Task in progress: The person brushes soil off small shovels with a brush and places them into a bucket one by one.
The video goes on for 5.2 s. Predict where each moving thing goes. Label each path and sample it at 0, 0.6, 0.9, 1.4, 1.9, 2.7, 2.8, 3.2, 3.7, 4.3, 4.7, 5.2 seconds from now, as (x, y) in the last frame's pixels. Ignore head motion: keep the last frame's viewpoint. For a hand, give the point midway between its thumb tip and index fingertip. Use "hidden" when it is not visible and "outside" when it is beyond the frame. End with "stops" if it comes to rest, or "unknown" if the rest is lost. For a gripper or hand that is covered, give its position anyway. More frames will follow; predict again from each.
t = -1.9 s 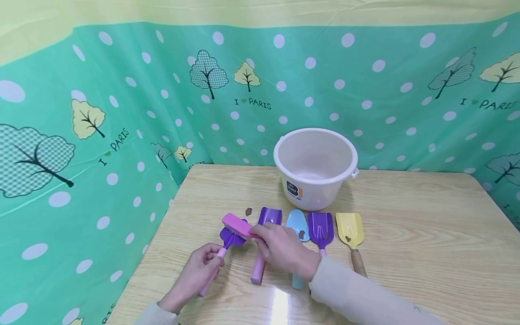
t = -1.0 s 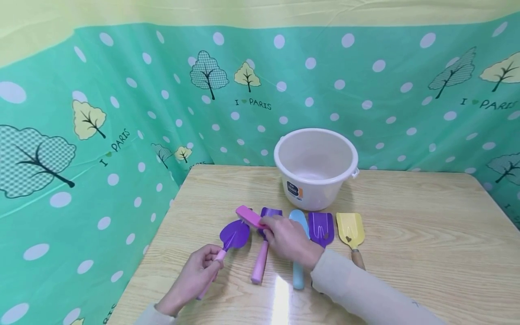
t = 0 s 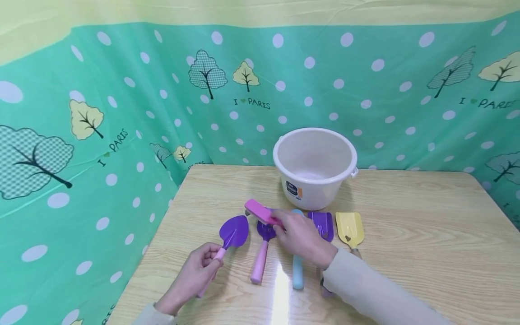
pink brush: (264, 214) (277, 218) (282, 223) (295, 228) (311, 235) (334, 243) (336, 243) (347, 244) (351, 244) (359, 244) stops
pointed purple shovel with pink handle: (223, 249) (225, 243) (225, 235) (229, 226) (237, 211) (279, 177) (283, 177) (294, 168) (309, 164) (318, 169) (320, 172) hidden
left hand: (219, 261) (221, 252) (221, 245) (225, 236) (231, 221) (271, 187) (278, 184) (292, 170) (304, 167) (308, 167) (312, 171) unknown
right hand: (268, 222) (284, 227) (293, 232) (306, 239) (322, 249) (348, 256) (352, 257) (361, 259) (364, 259) (374, 259) stops

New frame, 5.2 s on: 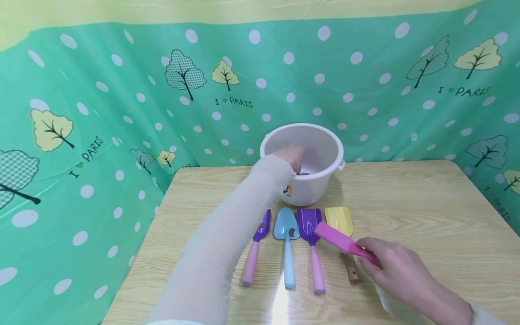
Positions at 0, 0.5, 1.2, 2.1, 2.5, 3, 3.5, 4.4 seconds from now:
right hand: (358, 256) (357, 256) (356, 255) (354, 250) (353, 251) (353, 251) (352, 250) (347, 254)

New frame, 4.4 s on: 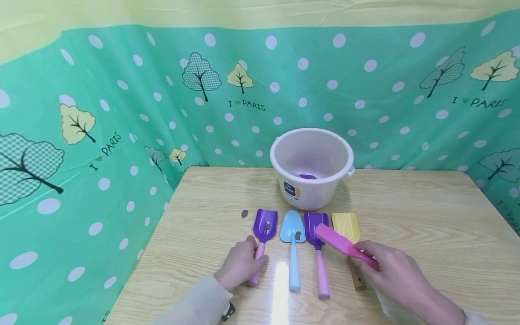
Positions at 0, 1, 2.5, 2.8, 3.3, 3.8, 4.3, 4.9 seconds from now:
pink brush: (342, 245) (330, 240) (267, 247) (267, 244) (271, 234) (275, 226) (275, 220) (266, 243)
flat-edged purple shovel with pink handle: (262, 244) (258, 246) (247, 251) stops
left hand: (259, 258) (253, 258) (242, 265) stops
right hand: (355, 259) (343, 252) (276, 256) (275, 253) (278, 243) (282, 235) (282, 230) (274, 252)

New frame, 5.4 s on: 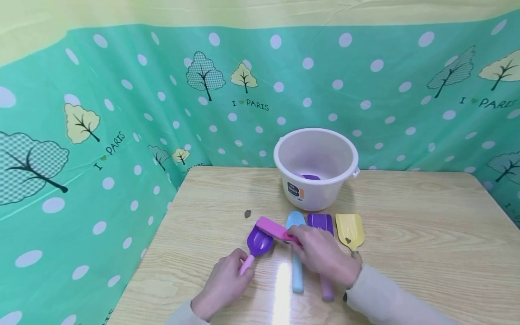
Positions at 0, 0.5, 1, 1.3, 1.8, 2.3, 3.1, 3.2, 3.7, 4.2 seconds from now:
pink brush: (277, 231) (281, 223) (284, 218) (285, 219) (287, 220) (286, 223) (270, 239) (270, 239) (276, 227) (283, 222)
right hand: (285, 242) (289, 234) (293, 230) (295, 232) (298, 233) (296, 236) (279, 249) (279, 249) (284, 241) (290, 235)

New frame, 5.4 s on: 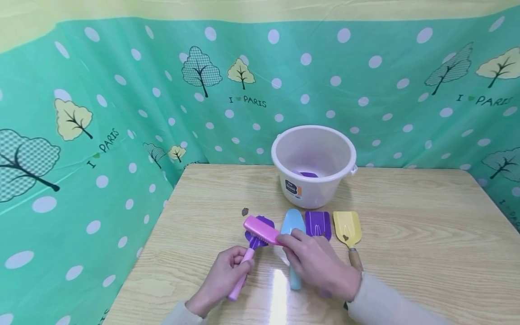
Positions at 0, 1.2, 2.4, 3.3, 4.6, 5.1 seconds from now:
pink brush: (268, 233) (285, 221) (319, 226) (366, 227) (393, 224) (395, 223)
flat-edged purple shovel with pink handle: (251, 249) (251, 248) (243, 233) (245, 200) (302, 162) (317, 162)
left hand: (250, 263) (250, 263) (240, 246) (240, 209) (298, 166) (308, 165)
right hand: (277, 248) (292, 234) (330, 242) (381, 246) (408, 243) (410, 242)

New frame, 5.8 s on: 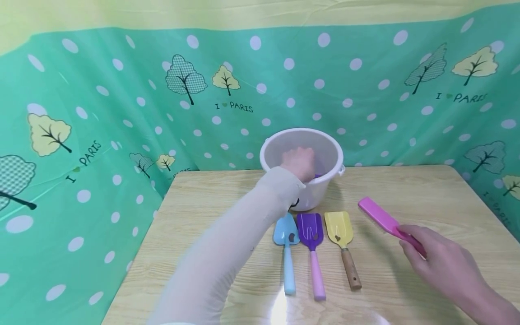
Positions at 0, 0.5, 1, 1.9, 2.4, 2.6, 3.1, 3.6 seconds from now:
flat-edged purple shovel with pink handle: (317, 176) hidden hidden (296, 176) stops
left hand: (308, 169) (307, 171) (305, 171) (282, 186) (283, 225) (285, 245) (287, 264) (297, 269)

